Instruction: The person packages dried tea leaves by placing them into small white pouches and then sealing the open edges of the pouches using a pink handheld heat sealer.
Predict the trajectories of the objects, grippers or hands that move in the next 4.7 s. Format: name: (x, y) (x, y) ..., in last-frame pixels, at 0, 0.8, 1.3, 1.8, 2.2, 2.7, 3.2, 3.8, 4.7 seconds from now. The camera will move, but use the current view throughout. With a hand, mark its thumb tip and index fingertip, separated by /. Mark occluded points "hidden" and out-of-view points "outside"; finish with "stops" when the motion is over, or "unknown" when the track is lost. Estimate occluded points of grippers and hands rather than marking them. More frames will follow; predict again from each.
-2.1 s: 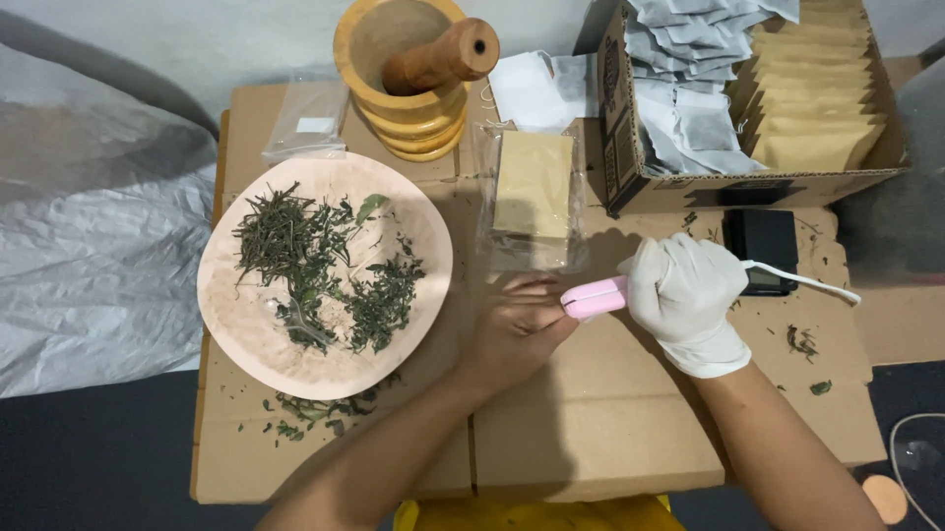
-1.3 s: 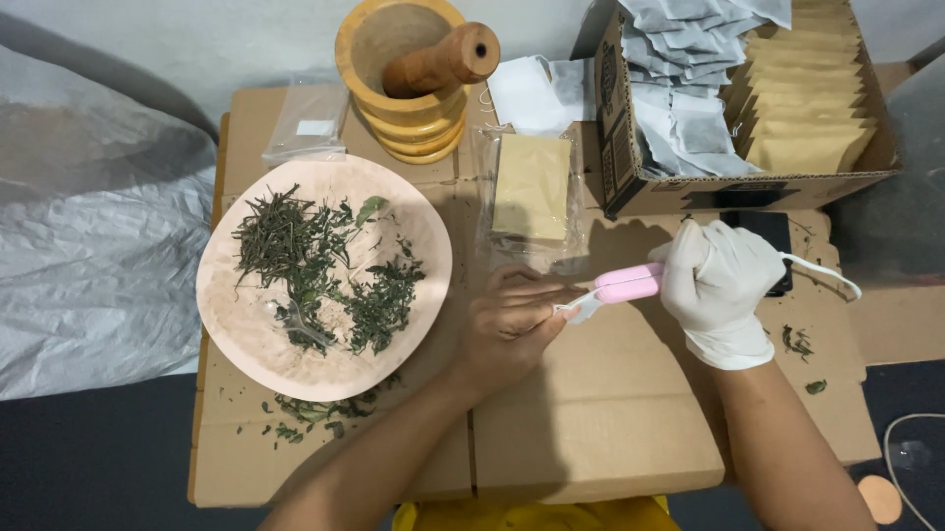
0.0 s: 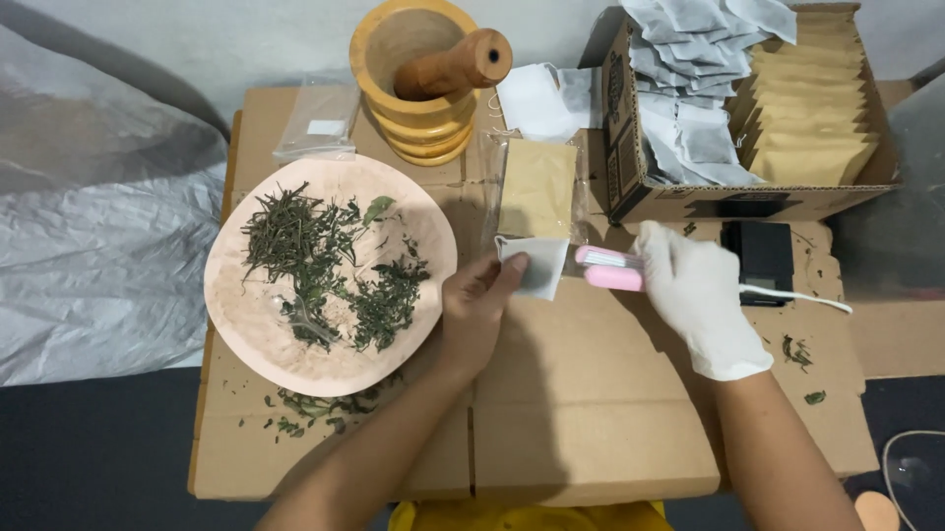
pink handheld heat sealer: (617, 268) (612, 252) (574, 273) (574, 275) (575, 277) (576, 280) (574, 290) (582, 321) (581, 336)
small white tea pouch: (532, 267) (526, 263) (546, 295) (547, 299) (548, 301) (529, 292) (528, 301) (567, 341) (562, 353)
left hand: (525, 249)/(528, 283) (527, 257)/(528, 247) (550, 287)/(552, 276) (554, 283)/(559, 267) (560, 286)/(565, 276) (558, 287)/(563, 275) (563, 297)/(572, 290) (573, 335)/(563, 348) (575, 355)/(524, 372)
right hand: (635, 231)/(646, 266) (596, 294)/(602, 226) (561, 302)/(574, 258) (571, 299)/(582, 268) (575, 293)/(585, 272) (570, 299)/(582, 272) (573, 308)/(588, 289) (585, 337)/(586, 322) (587, 348)/(568, 334)

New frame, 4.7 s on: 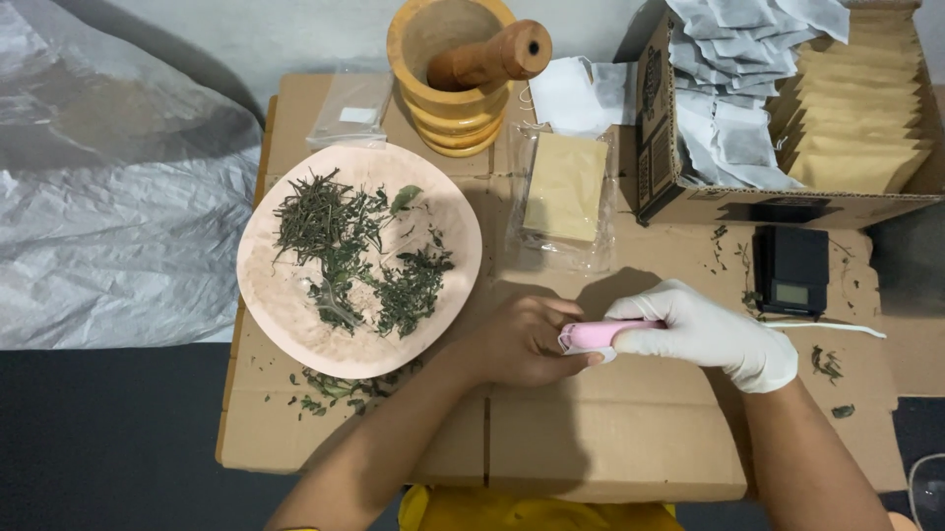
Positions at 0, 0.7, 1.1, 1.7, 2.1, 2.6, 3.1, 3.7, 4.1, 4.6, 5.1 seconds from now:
pink handheld heat sealer: (605, 335) (622, 273) (614, 281) (604, 292) (599, 292) (595, 291) (595, 290) (597, 295) (600, 312) (600, 321) (622, 275)
small white tea pouch: (588, 351) (570, 285) (577, 285) (558, 303) (551, 303) (549, 300) (548, 298) (573, 319) (579, 342) (583, 350) (582, 309)
left hand: (601, 354)/(549, 367) (585, 297)/(541, 335) (589, 300)/(553, 332) (596, 292)/(564, 322) (593, 287)/(558, 319) (595, 286)/(560, 318) (595, 286)/(561, 316) (588, 298)/(547, 325) (588, 325)/(549, 344) (593, 355)/(551, 375) (596, 311)/(579, 334)
right hand: (611, 347)/(592, 332) (611, 306)/(620, 265) (595, 317)/(624, 274) (595, 321)/(616, 290) (592, 313)/(613, 287) (584, 310)/(611, 290) (583, 305)/(611, 286) (591, 313)/(613, 297) (598, 327)/(607, 315) (600, 328)/(614, 352) (609, 303)/(611, 274)

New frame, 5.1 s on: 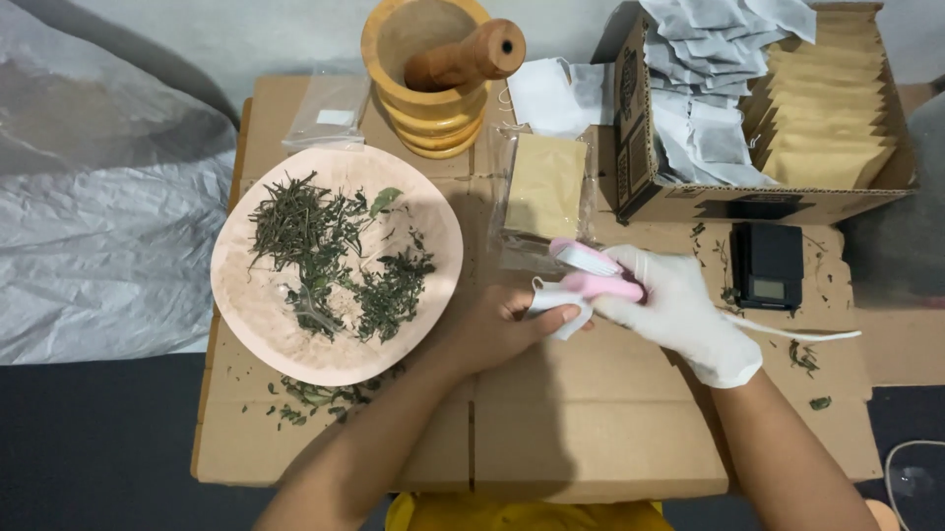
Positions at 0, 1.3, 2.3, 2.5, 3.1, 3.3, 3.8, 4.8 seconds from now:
pink handheld heat sealer: (601, 274) (577, 295) (577, 292) (576, 292) (610, 264) (640, 250) (580, 294) (581, 288)
small white tea pouch: (561, 308) (538, 301) (532, 306) (540, 311) (544, 298) (540, 290) (544, 300) (528, 293)
left hand: (575, 310)/(559, 334) (560, 301)/(520, 328) (565, 294)/(535, 325) (562, 297)/(532, 328) (545, 297)/(510, 321) (544, 289)/(500, 311) (557, 310)/(522, 329) (552, 299)/(571, 260)
right hand: (589, 303)/(591, 273) (571, 312)/(589, 287) (574, 304)/(598, 282) (582, 300)/(599, 278) (600, 285)/(614, 261) (621, 275)/(631, 245) (568, 323)/(589, 289) (575, 298)/(598, 278)

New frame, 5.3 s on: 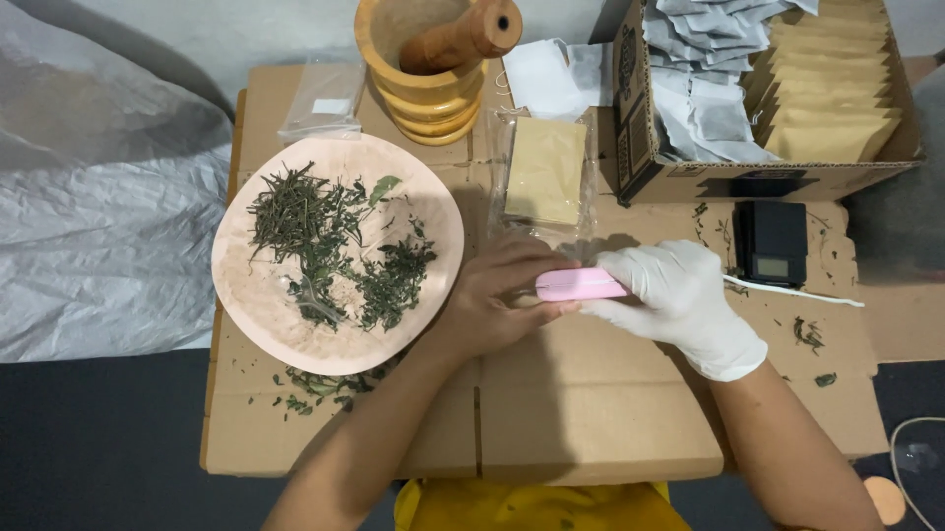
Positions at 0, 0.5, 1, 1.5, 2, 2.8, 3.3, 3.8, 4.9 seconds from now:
pink handheld heat sealer: (583, 285) (576, 261) (598, 279) (597, 281) (599, 280) (639, 264) (627, 240) (584, 271) (586, 263)
small white tea pouch: (529, 299) (538, 299) (547, 298) (547, 300) (581, 307) (573, 282) (542, 254) (565, 263) (563, 289)
left hand: (574, 303)/(571, 265) (567, 281)/(564, 246) (594, 300)/(590, 260) (590, 296)/(585, 282) (589, 287)/(549, 321) (569, 281)/(575, 268) (547, 246)/(550, 252) (564, 266)/(568, 256) (564, 277)/(574, 274)
right hand: (585, 292)/(599, 273) (585, 272)/(591, 243) (637, 245)/(637, 273) (637, 240)/(635, 266) (648, 235)/(643, 269) (709, 251)/(686, 260) (654, 245)/(636, 226) (574, 316)/(590, 233) (559, 283)/(573, 258)

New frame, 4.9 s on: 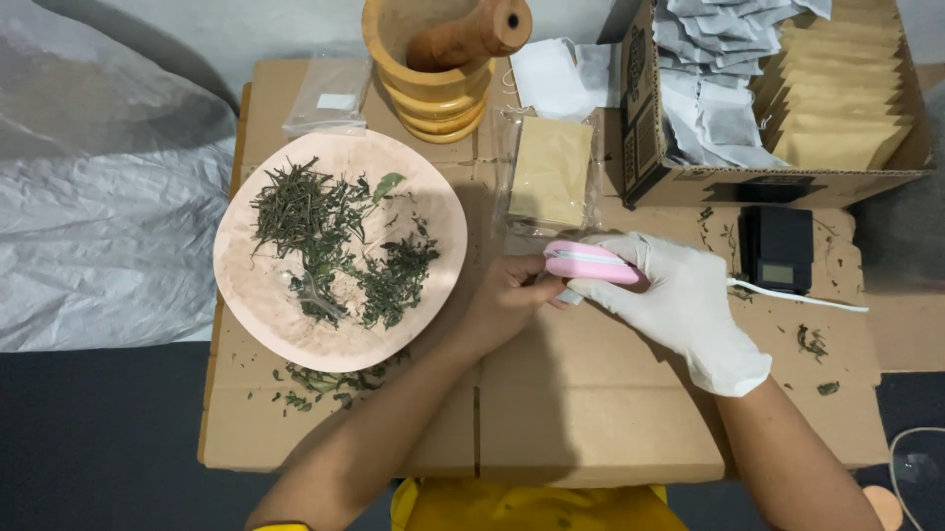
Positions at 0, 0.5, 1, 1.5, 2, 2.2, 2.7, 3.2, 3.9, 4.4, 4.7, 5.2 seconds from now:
pink handheld heat sealer: (591, 264) (590, 261) (587, 267) (593, 267) (603, 259) (612, 253) (625, 242) (602, 248) (606, 251) (617, 244) (619, 240) (628, 223)
small white tea pouch: (565, 289) (564, 288) (543, 279) (562, 291) (546, 275) (538, 269) (544, 267) (554, 262) (565, 272) (557, 263) (557, 265) (539, 256)
left hand: (567, 277)/(577, 274) (569, 274)/(581, 270) (568, 273)/(574, 255) (571, 268)/(581, 271) (546, 260)/(542, 282) (529, 258)/(528, 274) (541, 251)/(519, 287) (558, 239)/(539, 289) (559, 252)/(536, 303) (544, 248)/(521, 299) (544, 248)/(516, 303) (528, 232)/(521, 274)
right hand: (562, 283)/(577, 258) (561, 279)/(572, 265) (578, 291)/(587, 264) (562, 291)/(578, 255) (566, 282)/(586, 253) (584, 277)/(602, 248) (603, 259)/(619, 226) (579, 282)/(597, 238) (568, 272)/(586, 242) (591, 264)/(616, 232) (590, 258)/(615, 229) (605, 249)/(614, 216)

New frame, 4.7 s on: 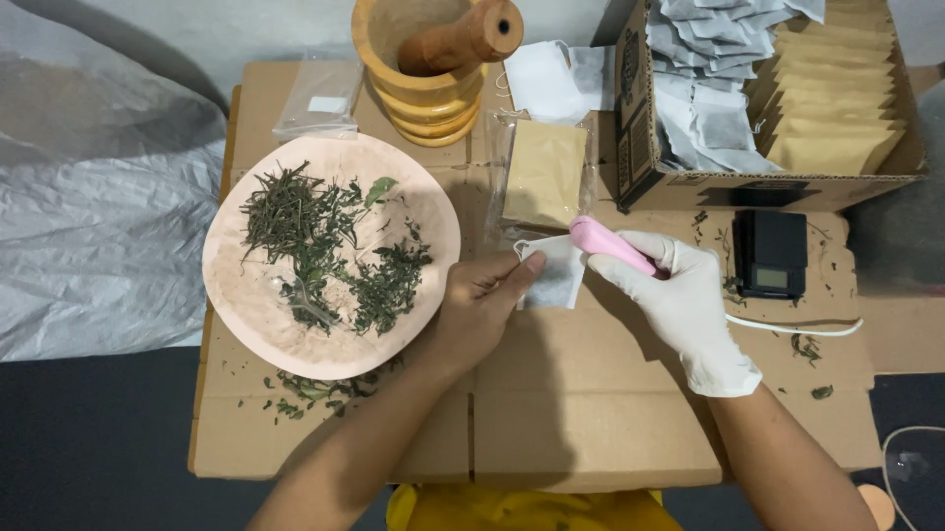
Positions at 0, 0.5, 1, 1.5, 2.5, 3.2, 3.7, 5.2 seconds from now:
pink handheld heat sealer: (613, 246) (622, 229) (598, 266) (609, 252) (603, 260) (591, 268) stops
small white tea pouch: (551, 273) (533, 263) (544, 293) (538, 261) (539, 272) (549, 274) (549, 285) (538, 276)
left hand: (538, 255)/(509, 311) (521, 239)/(514, 282) (555, 269)/(542, 275) (553, 264)/(546, 240) (564, 272)/(556, 251) (556, 264)/(561, 253) (558, 271)/(566, 260) (561, 275)/(568, 258)
right hand: (584, 265)/(609, 235) (599, 255)/(608, 222) (576, 293)/(589, 267) (581, 273)/(599, 248) (579, 284)/(600, 255) (571, 290)/(586, 252) stops

